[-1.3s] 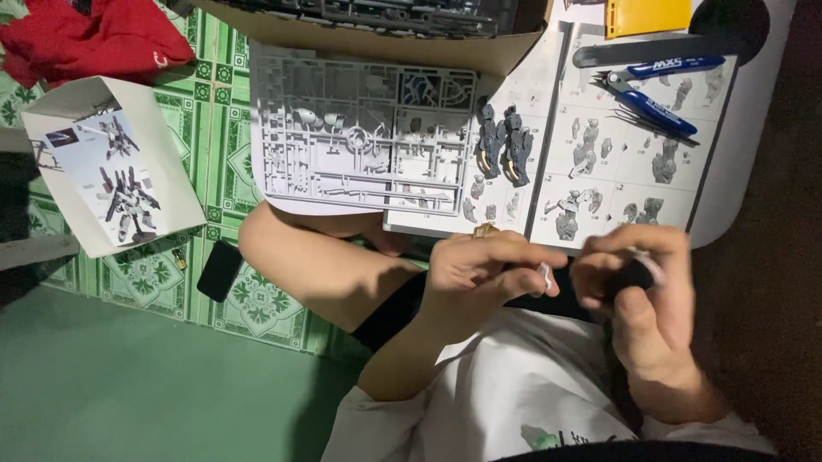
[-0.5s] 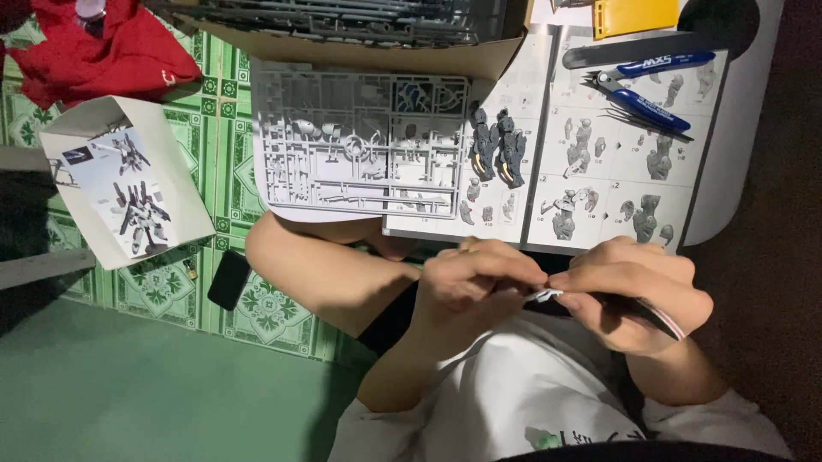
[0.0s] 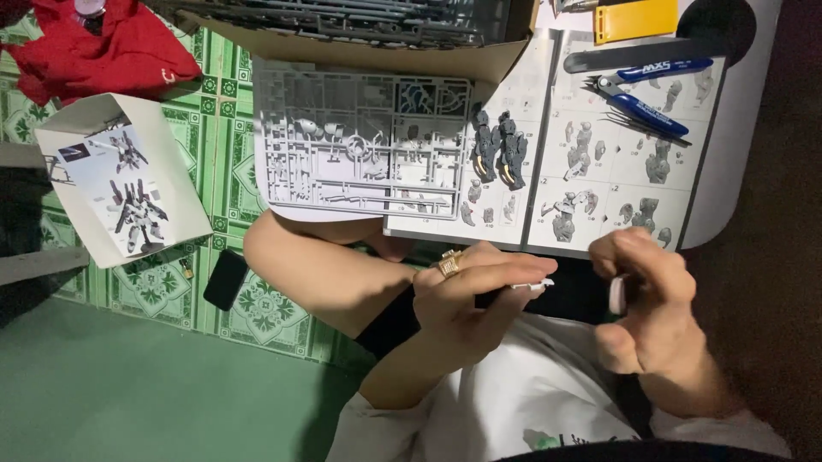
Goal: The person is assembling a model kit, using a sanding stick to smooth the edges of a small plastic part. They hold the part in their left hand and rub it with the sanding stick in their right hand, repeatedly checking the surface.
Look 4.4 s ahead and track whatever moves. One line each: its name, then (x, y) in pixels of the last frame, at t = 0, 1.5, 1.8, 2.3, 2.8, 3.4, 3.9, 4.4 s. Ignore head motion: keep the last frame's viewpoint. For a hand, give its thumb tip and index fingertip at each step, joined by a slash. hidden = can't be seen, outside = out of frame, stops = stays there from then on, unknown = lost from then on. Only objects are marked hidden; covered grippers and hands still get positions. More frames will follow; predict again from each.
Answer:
small white plastic model part: (534, 287) (543, 297) (543, 299) (546, 292) (555, 291) (554, 282) (552, 274) (566, 261)
dark sanding stick with pale edge: (619, 295) (572, 309) (568, 297) (570, 299) (575, 296) (576, 282) (574, 276) (587, 257)
left hand: (529, 283)/(541, 282) (523, 298)/(537, 287) (524, 299)/(538, 290) (526, 291)/(539, 281) (537, 291)/(546, 282) (533, 292)/(546, 273) (535, 273)/(548, 263) (543, 264)/(560, 250)
right hand: (608, 332)/(618, 241) (575, 315)/(579, 276) (574, 297)/(573, 263) (579, 299)/(578, 264) (578, 298)/(581, 264) (579, 290)/(580, 249) (576, 281)/(576, 242) (590, 264)/(593, 223)

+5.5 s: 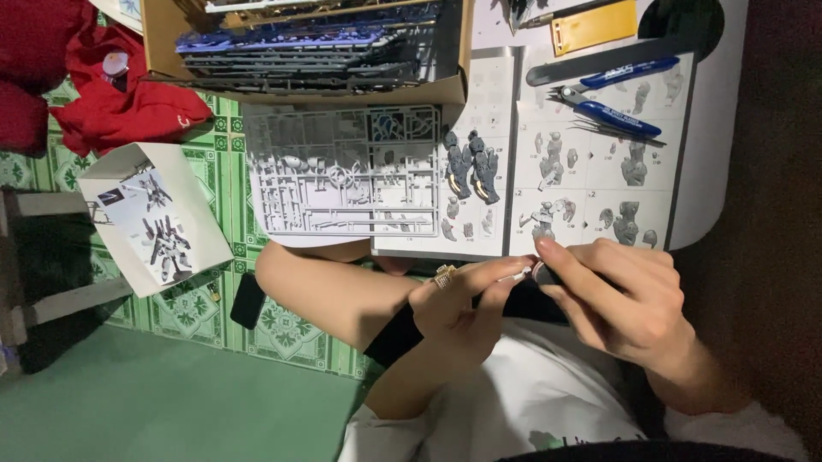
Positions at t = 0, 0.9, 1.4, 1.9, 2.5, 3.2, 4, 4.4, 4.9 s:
small white plastic model part: (521, 273) (547, 207) hidden hidden (484, 277) (476, 296) (491, 269) (482, 274) (481, 271)
dark sanding stick with pale edge: (546, 273) (605, 212) (570, 182) (586, 201) (572, 244) (525, 296) (527, 264) (524, 279) (519, 263)
left hand: (500, 276)/(518, 264) (547, 212)/(547, 199) (527, 172)/(516, 155) (522, 226)/(527, 194) (490, 284)/(482, 270) (473, 303)/(466, 297) (483, 279)/(483, 277) (479, 279)/(469, 280) (484, 282)/(462, 278)
right hand: (546, 281)/(545, 242) (601, 220)/(589, 189) (574, 195)/(555, 163) (550, 216)/(538, 202) (546, 263)/(520, 222) (520, 305)/(536, 277) (523, 271)/(538, 245) (526, 285)/(537, 261) (523, 271)/(531, 244)

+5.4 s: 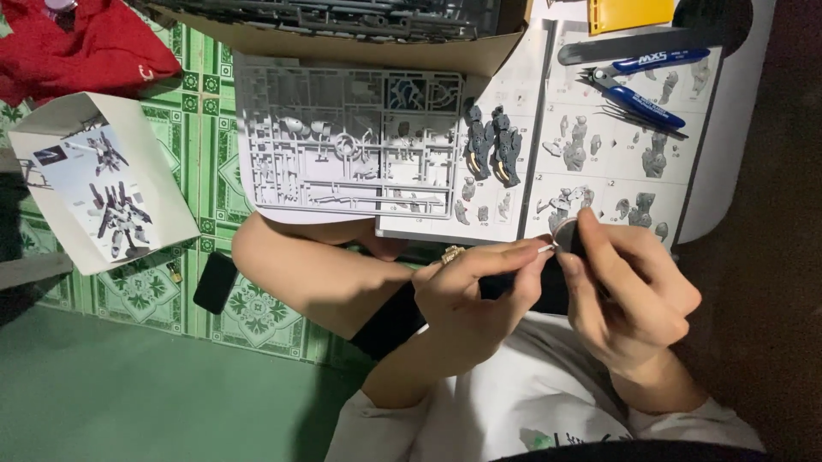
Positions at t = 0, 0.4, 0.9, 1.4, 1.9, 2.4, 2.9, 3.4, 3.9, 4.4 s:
small white plastic model part: (546, 249) (545, 250) (550, 248) (552, 243) (551, 257) (553, 271) (555, 274) (555, 272) (555, 260) (552, 254)
dark sanding stick with pale edge: (569, 237) (567, 244) (569, 236) (568, 231) (610, 254) (625, 313) (600, 271) (569, 275) (583, 263) (582, 253)
left hand: (543, 257)/(534, 255) (544, 261)/(536, 260) (550, 257)/(538, 257) (550, 253)/(542, 251) (550, 270)/(537, 261) (548, 283)/(541, 271) (548, 287)/(539, 276) (548, 284)/(548, 279) (543, 279)/(542, 267) (544, 269)/(532, 258)
right hand: (574, 246)/(588, 216) (571, 254)/(585, 223) (572, 248)/(587, 216) (572, 242)/(587, 212) (618, 268)/(607, 225) (564, 271)/(573, 266) (602, 285)/(617, 227) (569, 289)/(588, 253) (586, 277)/(603, 241) (583, 266)/(601, 229)

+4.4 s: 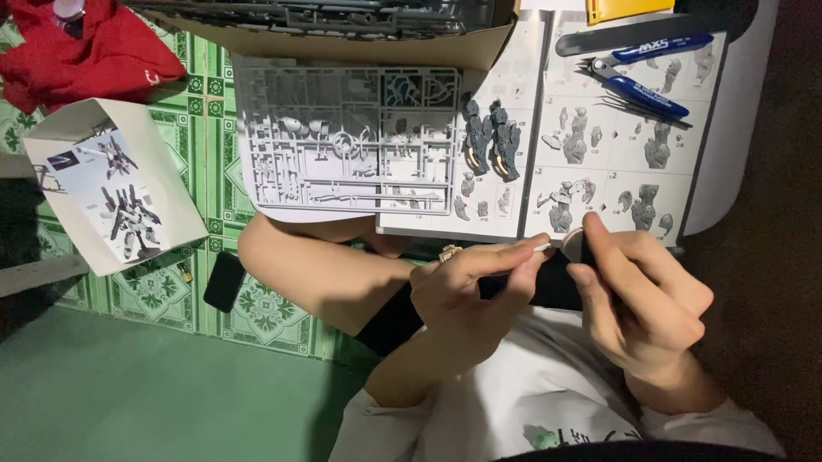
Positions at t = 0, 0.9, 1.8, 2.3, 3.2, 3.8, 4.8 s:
small white plastic model part: (543, 248) (551, 250) (553, 269) (555, 283) (562, 314) (562, 329) (562, 326)
dark sanding stick with pale edge: (577, 246) (575, 225) (639, 323) (622, 313) (589, 307) (578, 320) (574, 314)
left hand: (537, 263)/(523, 252) (548, 261)/(536, 251) (544, 282)/(537, 267) (535, 286)/(541, 282) (543, 323)/(549, 319) (544, 355)/(549, 349) (545, 349)/(544, 339)
right hand: (578, 259)/(596, 222) (576, 237)/(590, 200) (569, 279)/(576, 262) (626, 326)/(647, 234) (589, 324)/(591, 271) (571, 327)/(590, 287) (558, 324)/(571, 283)

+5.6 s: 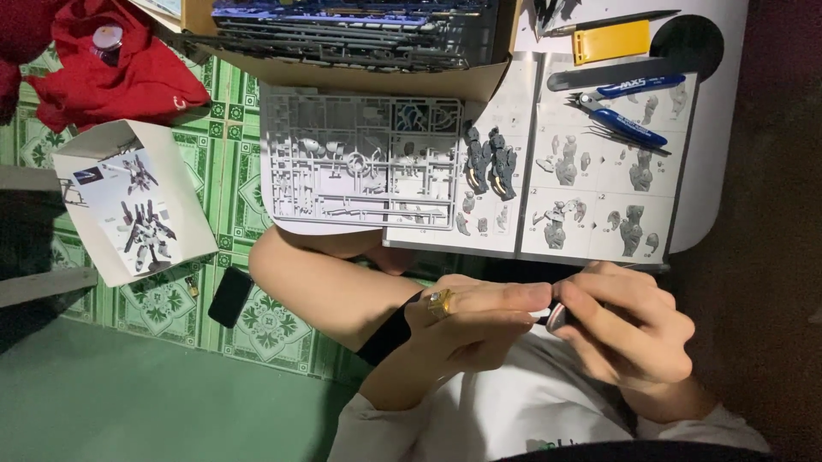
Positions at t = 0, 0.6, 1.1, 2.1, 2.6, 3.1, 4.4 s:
small white plastic model part: (542, 313) (545, 310) (546, 309) (538, 256) (536, 255) (538, 250) (539, 266)
dark sanding stick with pale edge: (561, 317) (563, 314) (567, 318) (561, 296) (553, 263) (552, 258) (627, 305)
left hand: (517, 316)/(530, 317) (533, 328)/(523, 295) (531, 325)/(539, 312) (526, 295)/(525, 268) (529, 272)/(523, 262) (533, 268)/(525, 255) (541, 273)/(531, 256)
right hand: (561, 324)/(568, 289) (559, 320)/(561, 289) (572, 327)/(570, 290) (566, 317)/(561, 274) (551, 271)/(565, 251) (548, 264)/(563, 246) (570, 269)/(578, 274)

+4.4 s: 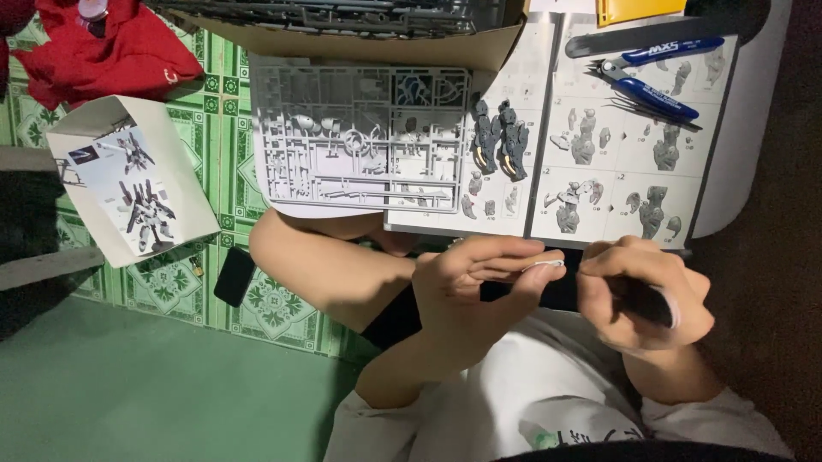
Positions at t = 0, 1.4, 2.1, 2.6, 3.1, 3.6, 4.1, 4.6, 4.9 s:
small white plastic model part: (550, 263) (560, 256) (561, 244) (569, 241) (566, 240) (563, 239) (561, 238) (582, 231) (593, 232)
dark sanding stick with pale edge: (646, 303) (578, 259) (578, 251) (589, 241) (598, 227) (605, 215) (601, 259) (600, 246) (605, 222)
left hand: (552, 270)/(542, 251) (554, 270)/(546, 257) (550, 255)/(542, 241) (562, 248)/(553, 236) (601, 185)/(596, 181) (550, 218)/(551, 210) (556, 245)/(558, 233) (574, 240)/(575, 226) (579, 245)/(582, 229)
right hand: (584, 262)/(593, 268) (583, 271)/(592, 213) (581, 264)/(597, 208) (589, 256)/(604, 196) (645, 173)/(643, 118) (601, 235)/(610, 173) (589, 275)/(621, 219) (599, 274)/(614, 208) (605, 247)/(623, 187)

